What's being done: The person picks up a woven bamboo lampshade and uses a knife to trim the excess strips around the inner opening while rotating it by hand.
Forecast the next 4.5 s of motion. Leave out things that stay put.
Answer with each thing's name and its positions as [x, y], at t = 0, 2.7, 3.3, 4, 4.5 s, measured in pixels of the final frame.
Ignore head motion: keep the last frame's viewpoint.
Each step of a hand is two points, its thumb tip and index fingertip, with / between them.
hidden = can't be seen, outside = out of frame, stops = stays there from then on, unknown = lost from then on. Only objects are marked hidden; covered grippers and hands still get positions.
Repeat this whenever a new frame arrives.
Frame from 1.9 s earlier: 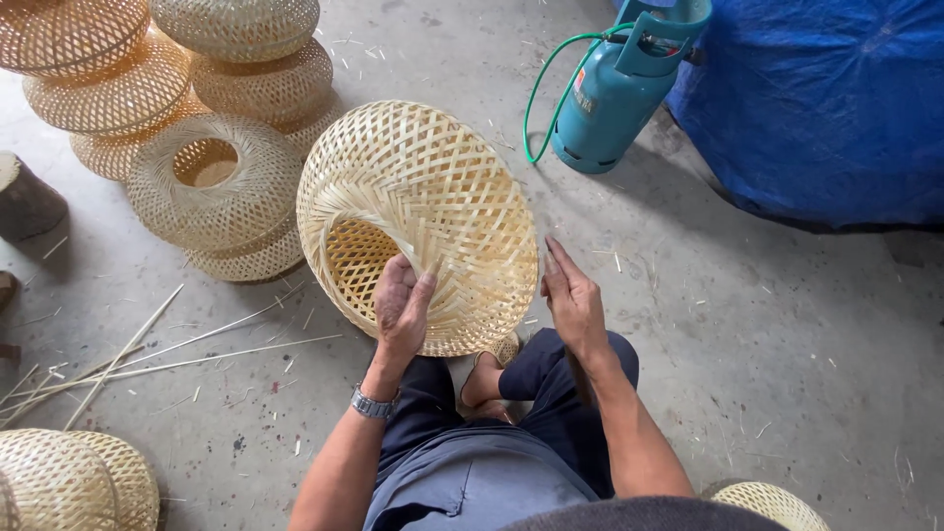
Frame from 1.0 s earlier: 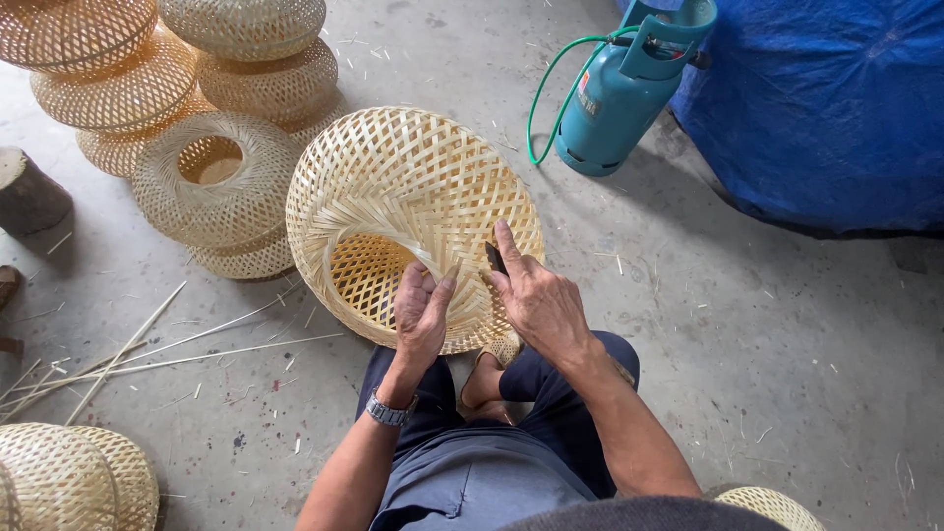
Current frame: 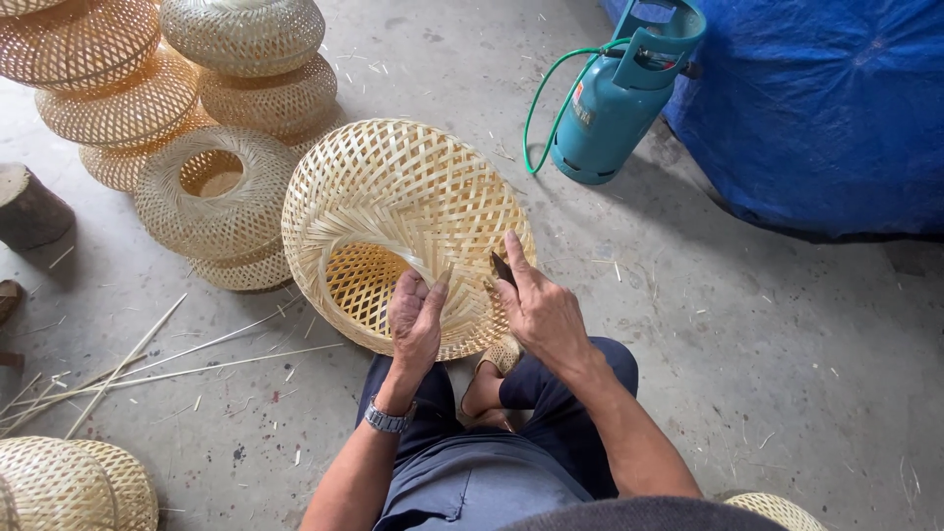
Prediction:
woven bamboo lampshade: [409, 237] [484, 253] [471, 241] [462, 232] [459, 227]
knife with wooden handle: [549, 314] hidden [593, 349] [607, 329] [597, 324]
left hand: [442, 284]/[437, 264] [479, 270]/[496, 264] [470, 249]/[470, 233] [432, 225]/[431, 201] [443, 233]/[438, 202]
right hand: [498, 288]/[513, 230] [541, 323]/[563, 279] [538, 300]/[567, 259] [553, 293]/[563, 262] [539, 293]/[557, 263]

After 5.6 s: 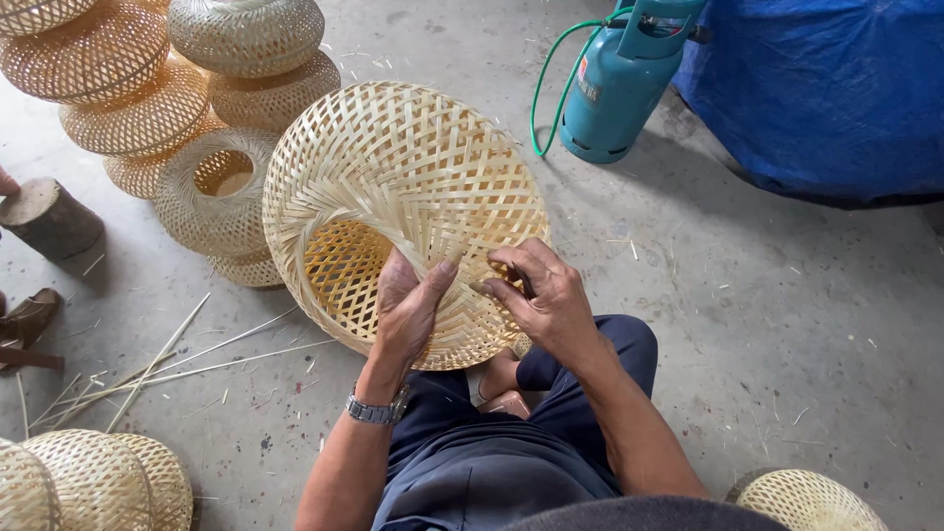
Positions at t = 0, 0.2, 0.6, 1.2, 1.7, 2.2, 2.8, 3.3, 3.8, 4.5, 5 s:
woven bamboo lampshade: [406, 224] [406, 232] [411, 238] [414, 244] [387, 242] [376, 238] [371, 246] [364, 251] [376, 244] [381, 241] [389, 244]
knife with wooden handle: [546, 307] [548, 310] [552, 315] [554, 328] [545, 381] [559, 362] [514, 337] [522, 335] [593, 332] [543, 326] [532, 337]
left hand: [451, 264]/[439, 218] [437, 267]/[427, 223] [434, 284]/[433, 247] [384, 225]/[393, 206] [392, 229]/[386, 225] [397, 244]/[388, 225] [429, 263]/[414, 238] [425, 268]/[408, 241] [408, 261]/[399, 231] [432, 263]/[423, 233] [424, 255]/[416, 229]
right hand: [486, 288]/[492, 254] [490, 291]/[497, 260] [492, 278]/[519, 229] [497, 298]/[524, 247] [536, 317]/[525, 321] [548, 302]/[532, 297] [477, 290]/[495, 235] [498, 268]/[492, 250] [567, 271]/[587, 234] [492, 293]/[487, 241] [474, 327]/[452, 283]

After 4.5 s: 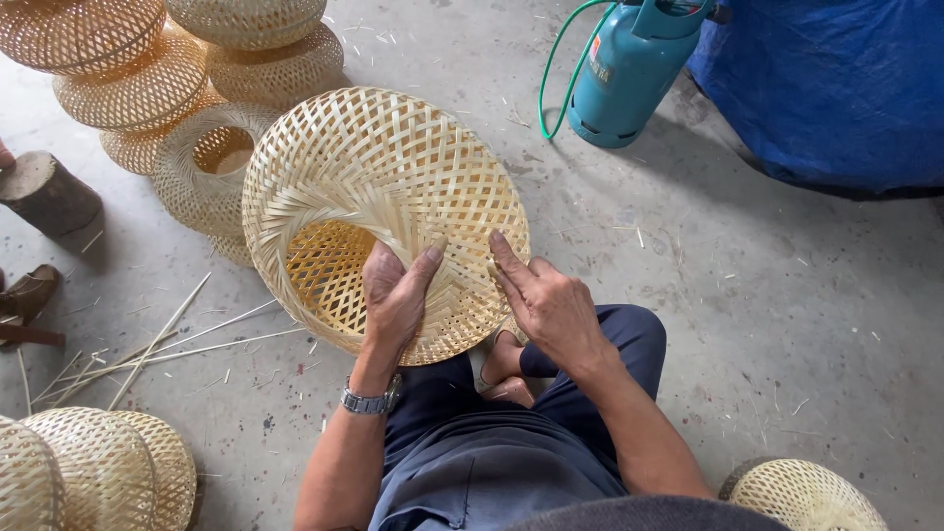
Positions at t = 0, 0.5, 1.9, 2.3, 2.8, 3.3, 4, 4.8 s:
woven bamboo lampshade: [386, 226] [395, 230] [391, 235] [380, 231] [411, 224] [391, 217] [392, 224] [391, 234]
knife with wooden handle: [549, 317] [538, 328] [566, 310] [564, 300] [594, 306] [552, 316] [590, 281] [543, 298]
left hand: [438, 250]/[429, 219] [429, 242]/[422, 214] [450, 251]/[444, 221] [435, 242]/[426, 213] [423, 245]/[417, 210] [449, 257]/[439, 216] [451, 275]/[448, 232] [460, 274]/[454, 236]
right hand: [497, 282]/[495, 229] [479, 316]/[458, 271] [504, 286]/[484, 240] [521, 261]/[511, 227] [561, 251]/[583, 203] [494, 288]/[483, 239] [501, 280]/[480, 214] [475, 288]/[455, 250]

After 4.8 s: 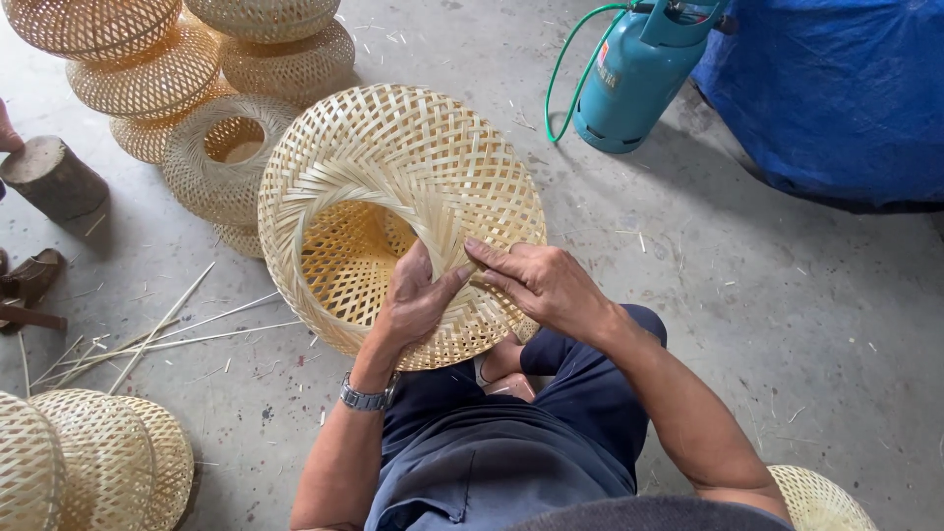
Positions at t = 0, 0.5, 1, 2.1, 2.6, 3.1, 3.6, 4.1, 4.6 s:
woven bamboo lampshade: [401, 226] [416, 242] [404, 242] [402, 247] [426, 248] [418, 225] [429, 233] [425, 236] [408, 213]
knife with wooden handle: [553, 295] [578, 287] [546, 302] [611, 300] [632, 310] [637, 288] [618, 298] [634, 280] [597, 317]
left hand: [470, 269]/[465, 230] [464, 264]/[458, 221] [468, 269]/[461, 233] [445, 257]/[440, 270] [454, 246]/[467, 239] [481, 255]/[483, 259] [481, 257]/[488, 252] [466, 249]/[469, 260] [433, 239]/[445, 232]
right hand: [485, 283]/[466, 244] [517, 263]/[517, 203] [484, 287]/[482, 223] [577, 239]/[589, 199] [552, 295]/[554, 221] [537, 290]/[517, 218] [530, 297]/[497, 257] [591, 230]/[593, 182] [559, 261]/[564, 228]

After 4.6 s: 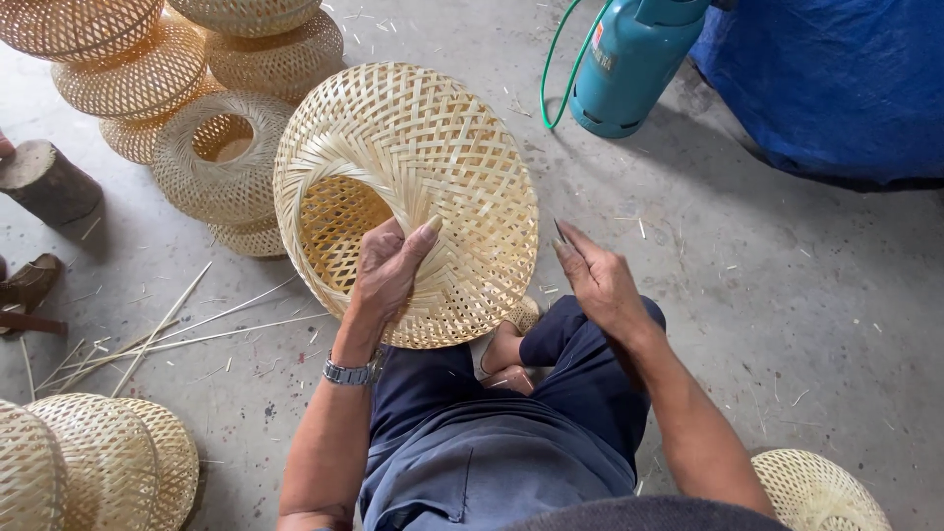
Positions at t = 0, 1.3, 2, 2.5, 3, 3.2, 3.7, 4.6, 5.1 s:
woven bamboo lampshade: [406, 205] [430, 198] [425, 199] [420, 186] [419, 196] [422, 201] [408, 198] [395, 190] [382, 179]
knife with wooden handle: [597, 307] [559, 315] [563, 315] [569, 315] [568, 300] [566, 302] [591, 297] [607, 272] [612, 271]
left hand: [431, 231]/[443, 223] [388, 199]/[394, 175] [415, 216]/[410, 184] [438, 238]/[427, 201] [464, 271]/[452, 237] [440, 258]/[443, 238] [436, 205]/[426, 170] [445, 211]/[429, 181] [453, 214]/[431, 181]
right hand: [559, 251]/[564, 218] [513, 265]/[531, 226] [514, 269]/[527, 237] [526, 276]/[549, 236] [506, 273]/[540, 201] [505, 281]/[538, 211] [548, 264]/[556, 218] [511, 267]/[505, 192] [504, 264]/[499, 186]

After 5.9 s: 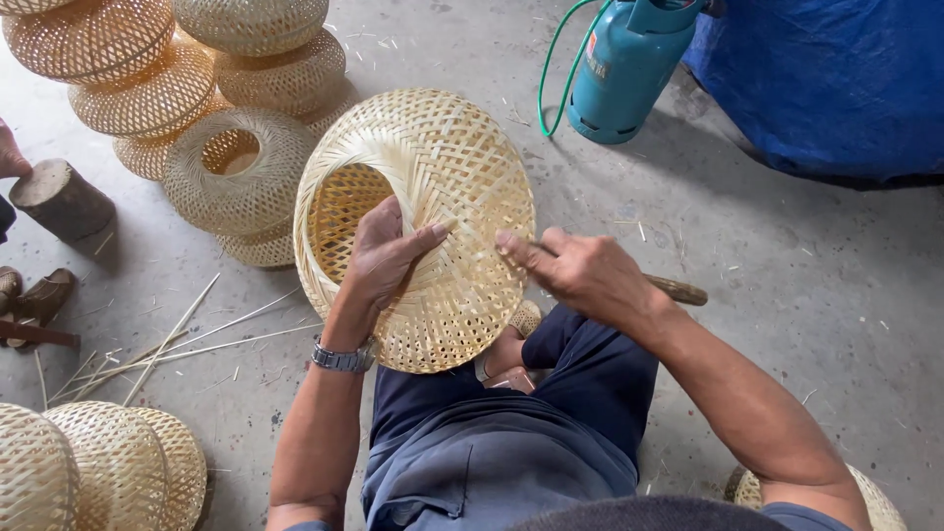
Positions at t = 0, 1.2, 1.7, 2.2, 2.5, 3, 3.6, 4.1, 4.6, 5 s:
woven bamboo lampshade: [415, 229] [432, 210] [416, 197] [437, 222] [428, 213] [425, 226] [422, 224] [410, 228] [393, 236] [389, 240]
knife with wooden handle: [602, 267] [618, 290] [625, 286] [659, 275] [618, 305] [606, 293] [594, 302] [552, 327] [535, 337] [533, 338]
left hand: [444, 230]/[444, 196] [436, 233]/[431, 199] [453, 242]/[433, 209] [419, 244]/[421, 215] [411, 242]/[410, 215] [414, 254]/[413, 227] [459, 264]/[455, 235] [476, 272]/[466, 248] [483, 276]/[474, 254] [486, 277]/[475, 260]
right hand: [531, 271]/[497, 239] [534, 276]/[537, 204] [535, 276]/[534, 205] [600, 233]/[606, 192] [577, 261]/[589, 215] [527, 294]/[506, 247] [520, 285]/[526, 217] [511, 273]/[522, 222] [505, 268]/[516, 225] [503, 269]/[515, 226]

